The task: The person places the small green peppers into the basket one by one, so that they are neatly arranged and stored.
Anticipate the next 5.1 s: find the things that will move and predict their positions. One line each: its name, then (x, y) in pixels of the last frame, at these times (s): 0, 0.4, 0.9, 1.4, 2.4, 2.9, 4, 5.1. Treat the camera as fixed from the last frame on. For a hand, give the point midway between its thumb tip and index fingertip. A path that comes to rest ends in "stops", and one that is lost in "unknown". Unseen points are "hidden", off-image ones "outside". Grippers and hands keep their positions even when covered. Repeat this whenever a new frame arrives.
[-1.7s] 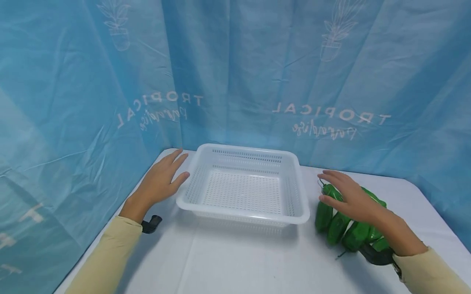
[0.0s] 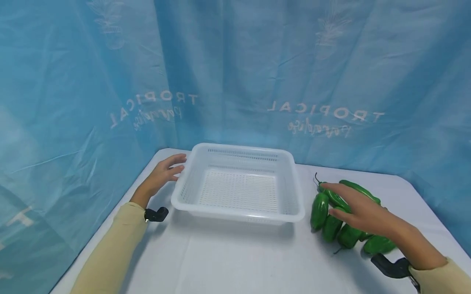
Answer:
small green pepper: (319, 211) (319, 211) (319, 211) (319, 211) (318, 215) (319, 212) (318, 203) (334, 180)
right hand: (324, 198) (324, 197) (323, 199) (326, 199) (321, 211) (323, 211) (315, 203) (331, 184)

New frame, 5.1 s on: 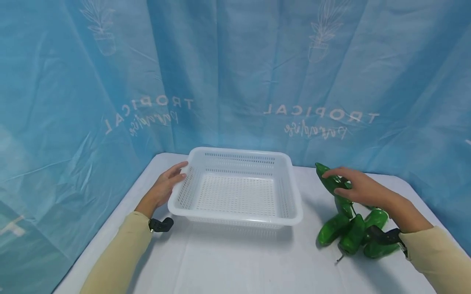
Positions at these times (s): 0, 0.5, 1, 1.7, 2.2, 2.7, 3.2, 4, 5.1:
small green pepper: (332, 180) (328, 174) (313, 175) (279, 173) (250, 170) (229, 173) (221, 173) (215, 178) (211, 186)
right hand: (329, 185) (325, 178) (310, 178) (275, 175) (247, 173) (225, 173) (218, 172) (212, 177) (207, 184)

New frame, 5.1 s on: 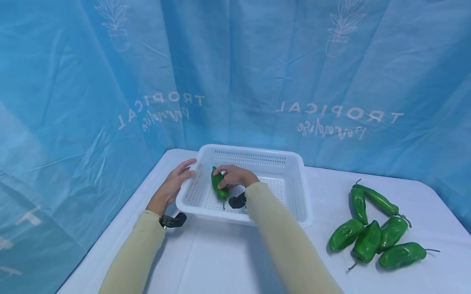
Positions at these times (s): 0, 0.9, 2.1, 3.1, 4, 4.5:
small green pepper: (346, 234) (346, 234) (346, 234) (346, 234) (339, 229) (338, 223)
right hand: (215, 182) (214, 182) (220, 170) (348, 222) (342, 234) (332, 226)

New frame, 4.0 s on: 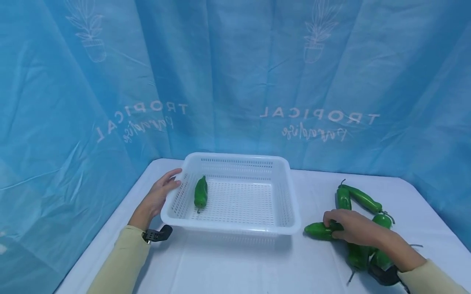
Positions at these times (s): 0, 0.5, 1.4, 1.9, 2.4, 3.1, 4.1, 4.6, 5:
small green pepper: (325, 231) (323, 225) (341, 202) (301, 179) (270, 184) (252, 191) (248, 188) (237, 186) (230, 186)
right hand: (329, 235) (319, 228) (337, 201) (299, 185) (271, 192) (251, 197) (244, 189) (233, 186) (225, 185)

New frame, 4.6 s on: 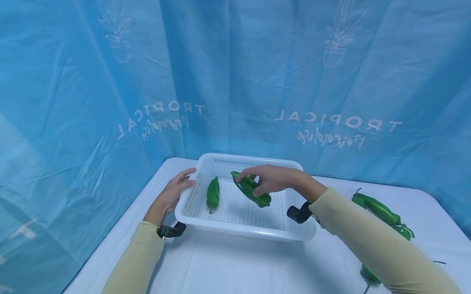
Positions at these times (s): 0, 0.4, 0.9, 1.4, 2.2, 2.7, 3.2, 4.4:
small green pepper: (252, 189) (244, 188) (244, 187) (242, 191) (233, 195) (235, 196) (233, 196) (226, 197)
right hand: (246, 188) (238, 187) (240, 185) (237, 189) (228, 193) stops

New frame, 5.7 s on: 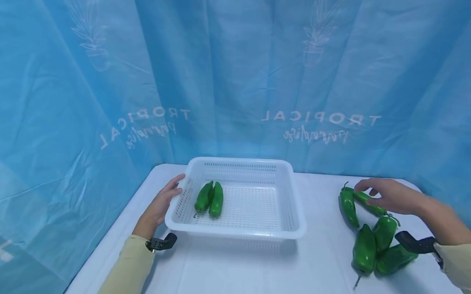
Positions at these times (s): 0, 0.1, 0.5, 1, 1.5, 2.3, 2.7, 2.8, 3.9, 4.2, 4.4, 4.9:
small green pepper: (349, 207) (349, 207) (349, 207) (350, 210) (345, 209) (334, 204) (334, 205) (334, 205) (339, 206) (339, 206) (339, 206) (343, 196)
right hand: (360, 200) (356, 201) (354, 204) (351, 205) (348, 205) (339, 206) (337, 203) (337, 203) (332, 205) (332, 205) (332, 205) (338, 193)

